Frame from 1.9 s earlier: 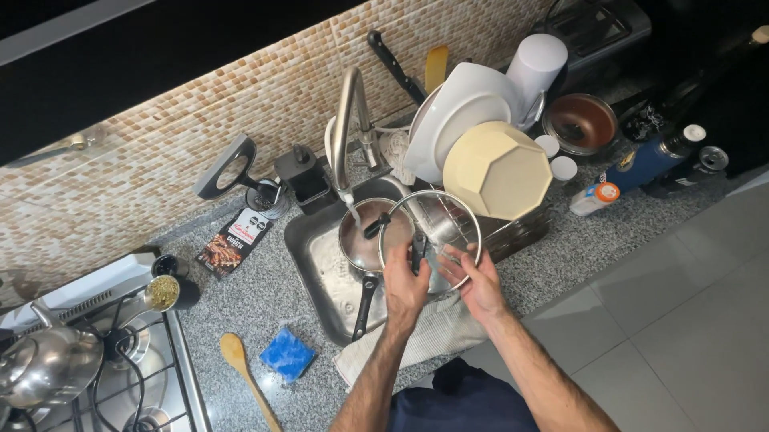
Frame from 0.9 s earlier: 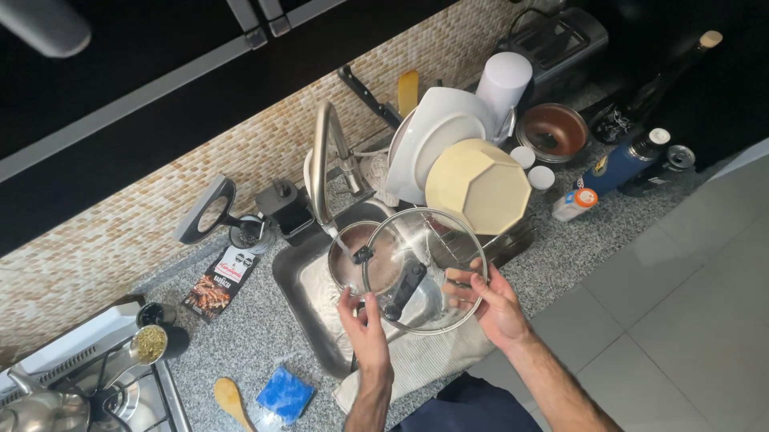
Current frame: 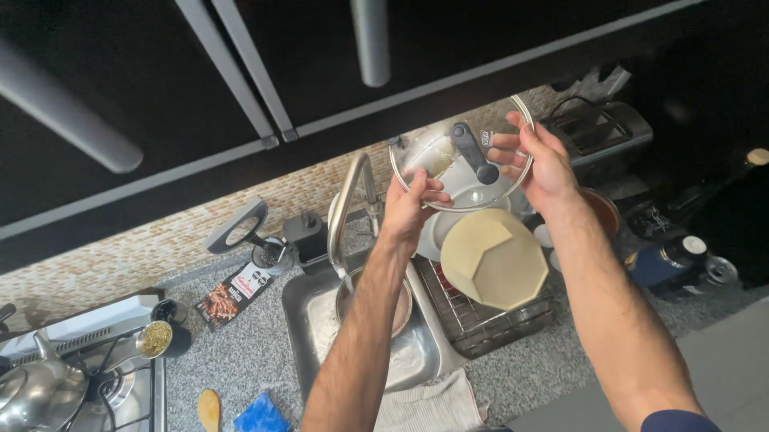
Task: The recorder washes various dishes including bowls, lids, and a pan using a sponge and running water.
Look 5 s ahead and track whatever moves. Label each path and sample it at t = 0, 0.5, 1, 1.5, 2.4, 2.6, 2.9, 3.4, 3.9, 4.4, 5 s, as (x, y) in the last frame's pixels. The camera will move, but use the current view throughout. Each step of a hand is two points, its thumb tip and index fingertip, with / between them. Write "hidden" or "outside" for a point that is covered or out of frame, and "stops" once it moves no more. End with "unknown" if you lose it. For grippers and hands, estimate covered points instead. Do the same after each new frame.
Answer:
large glass lid with black handle: (463, 150) (475, 172) (490, 188) (482, 196) (457, 173) (452, 166) stops
left hand: (421, 171)/(425, 169) (450, 186)/(457, 191) (411, 163)/(419, 167) (418, 175)/(413, 169) (422, 187)/(406, 184) (419, 204)/(399, 197) (417, 277)/(414, 269) (325, 391)/(314, 359) outside outside (304, 414)/(301, 402)
right hand: (529, 124)/(512, 119) (510, 113)/(509, 120) (527, 90)/(511, 90) (514, 116)/(503, 118) (504, 153)/(505, 148) (507, 171)/(516, 164) (450, 279)/(451, 270) (382, 384)/(371, 344) outside/(244, 419) (382, 303)/(380, 279) (346, 241)/(355, 235)

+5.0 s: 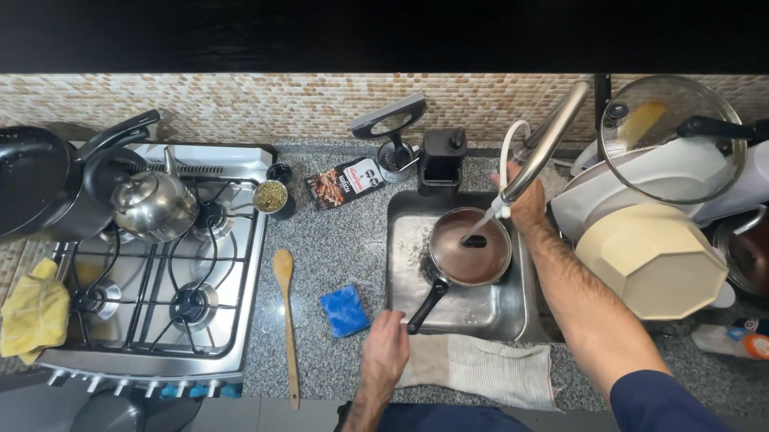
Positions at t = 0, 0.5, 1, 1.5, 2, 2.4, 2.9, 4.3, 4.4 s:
small glass lid with black knob: (470, 246) (467, 245) (458, 258) (437, 264) (444, 265) (449, 287) (438, 287) (406, 289) (405, 295)
saucepan with copper-colored interior: (467, 250) (466, 250) (450, 265) (428, 258) (440, 258) (438, 255) (413, 246) (343, 225) (343, 225)
left hand: (401, 324)/(401, 313) (447, 299)/(427, 297) (438, 296)/(414, 291) (428, 294)/(428, 286) (439, 301)/(421, 288) (416, 305)/(404, 292) (361, 314)/(346, 317) (364, 310)/(361, 294) (364, 315)/(361, 296)
right hand: (492, 177)/(503, 174) (470, 257)/(473, 229) (464, 250)/(477, 242) (456, 265)/(457, 277) (460, 283)/(442, 290) (472, 297)/(465, 314) (478, 296)/(462, 307) (379, 310)/(367, 299) (372, 312)/(372, 299)

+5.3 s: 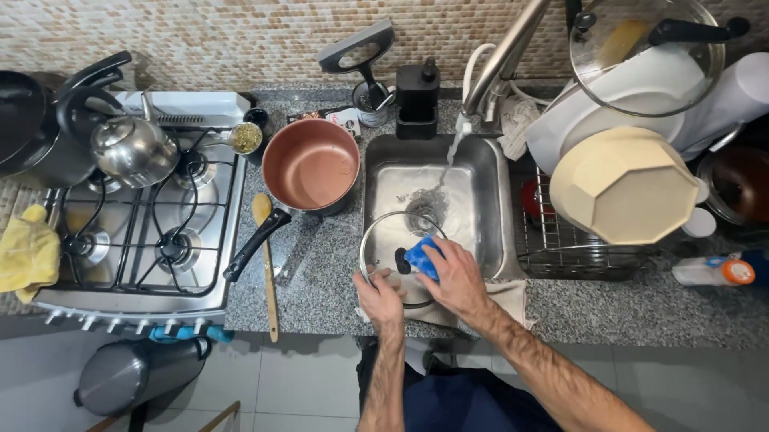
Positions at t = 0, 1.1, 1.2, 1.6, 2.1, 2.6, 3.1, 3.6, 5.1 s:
small glass lid with black knob: (404, 259) (385, 258) (386, 261) (386, 265) (387, 260) (382, 257) (383, 258) (377, 253) (387, 258)
blue sponge: (423, 257) (368, 275) (395, 262) (375, 285) (370, 276) (359, 268) (364, 266) (361, 261) (408, 278)
left hand: (378, 276)/(374, 268) (344, 272)/(351, 277) (345, 274)/(352, 278) (345, 277)/(352, 283) (343, 272)/(352, 279) (341, 275)/(350, 280) (346, 275)/(354, 282) stops
right hand: (419, 279)/(429, 247) (371, 285)/(372, 272) (392, 271)/(394, 258) (374, 293)/(377, 282) (369, 283)/(370, 271) (360, 277)/(365, 265) (359, 266)/(366, 256) (358, 264)/(364, 249) (389, 276)/(396, 265)

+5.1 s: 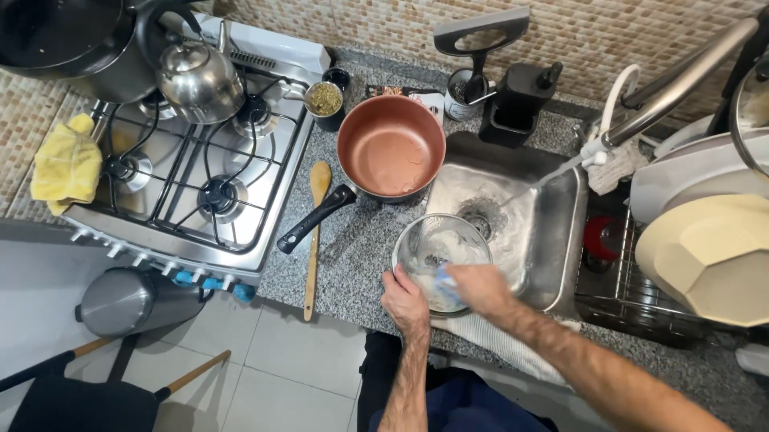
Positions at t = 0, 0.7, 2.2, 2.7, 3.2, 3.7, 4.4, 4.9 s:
small glass lid with black knob: (442, 263) (463, 250) (507, 225) (503, 222) (521, 208) (514, 196) (544, 243) (576, 257)
blue sponge: (446, 282) (375, 165) stops
left hand: (398, 269)/(400, 278) (429, 236)/(423, 242) (460, 217)/(462, 202) (466, 200)/(464, 192) (455, 180)/(462, 212) (473, 183)/(474, 175) (530, 199)/(531, 207) (586, 224)/(572, 211)
right hand: (439, 281)/(448, 271) (520, 172)/(504, 176) (542, 242)/(545, 235) (543, 253)/(552, 234) (576, 194)/(577, 200) (576, 193)/(568, 202) (574, 280)/(558, 276) (549, 308)/(540, 300)

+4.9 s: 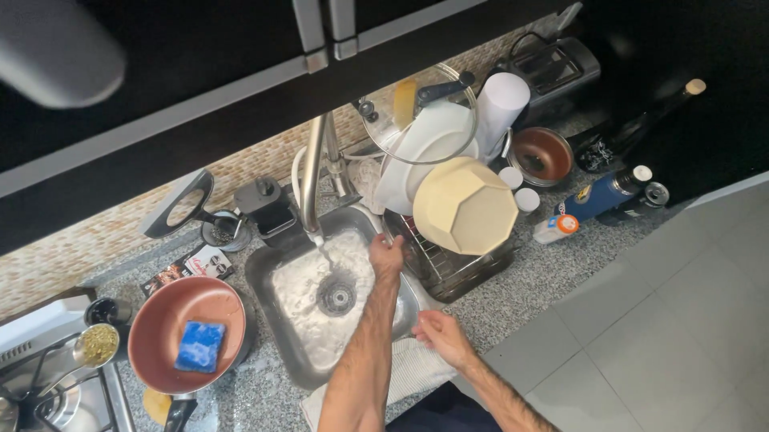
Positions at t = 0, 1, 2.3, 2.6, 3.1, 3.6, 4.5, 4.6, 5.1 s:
saucepan with copper-colored interior: (189, 335) (198, 332) (224, 354) (232, 348) (226, 353) (232, 355) (236, 356) (236, 357) (244, 347)
blue sponge: (199, 347) (190, 358) (289, 213) (287, 201) (237, 278) (251, 333) (227, 346) hidden hidden
left hand: (399, 238)/(386, 233) (204, 405)/(161, 411) (205, 424)/outside outside/(196, 418) (203, 425)/outside (203, 429)/outside outside outside (215, 422)/(186, 429)
right hand: (423, 320)/(417, 316) (207, 366)/(203, 356) (260, 185)/(283, 187) (264, 185)/(288, 193) (229, 284)/(242, 273) (240, 375)/(228, 371) (244, 351)/(214, 329) (230, 367)/(226, 364) (263, 406)/(237, 382)

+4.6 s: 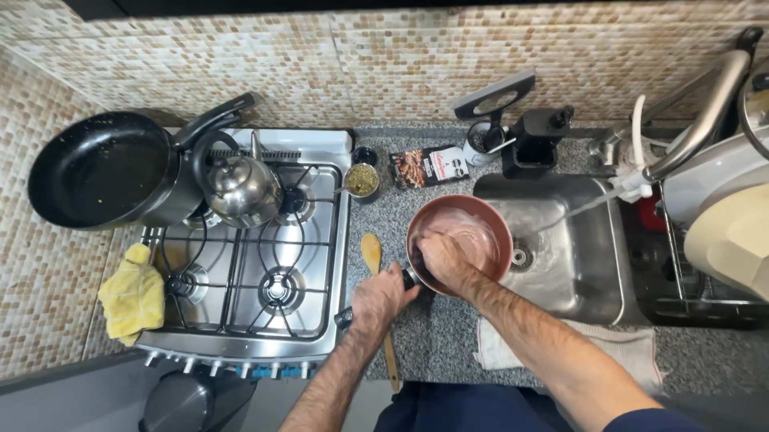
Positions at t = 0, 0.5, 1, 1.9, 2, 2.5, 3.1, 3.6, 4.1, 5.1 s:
saucepan with copper-colored interior: (458, 245) (464, 241) (492, 249) (571, 243) (562, 246) (589, 251) (570, 265) (554, 226) (498, 204) (514, 205)
blue sponge: hidden hidden hidden (517, 259) (515, 263) (507, 278) (498, 297) (549, 218) (543, 210) hidden
left hand: (419, 289)/(390, 280) (424, 285)/(395, 277) (434, 263)/(419, 229) (549, 195)/(525, 235) (545, 202)/(519, 237) (577, 217)/(537, 250) (539, 199)/(522, 240) (601, 352)/(556, 334) (485, 270)/(503, 281) (506, 297)/(496, 301)
right hand: (426, 252)/(422, 247) (452, 298)/(439, 266) (447, 289)/(464, 279) (516, 319)/(493, 260) (505, 343)/(486, 301) (493, 308)/(483, 300) (505, 295)/(491, 282) (546, 173)/(522, 178) (523, 190)/(509, 187) (487, 267)/(466, 249)

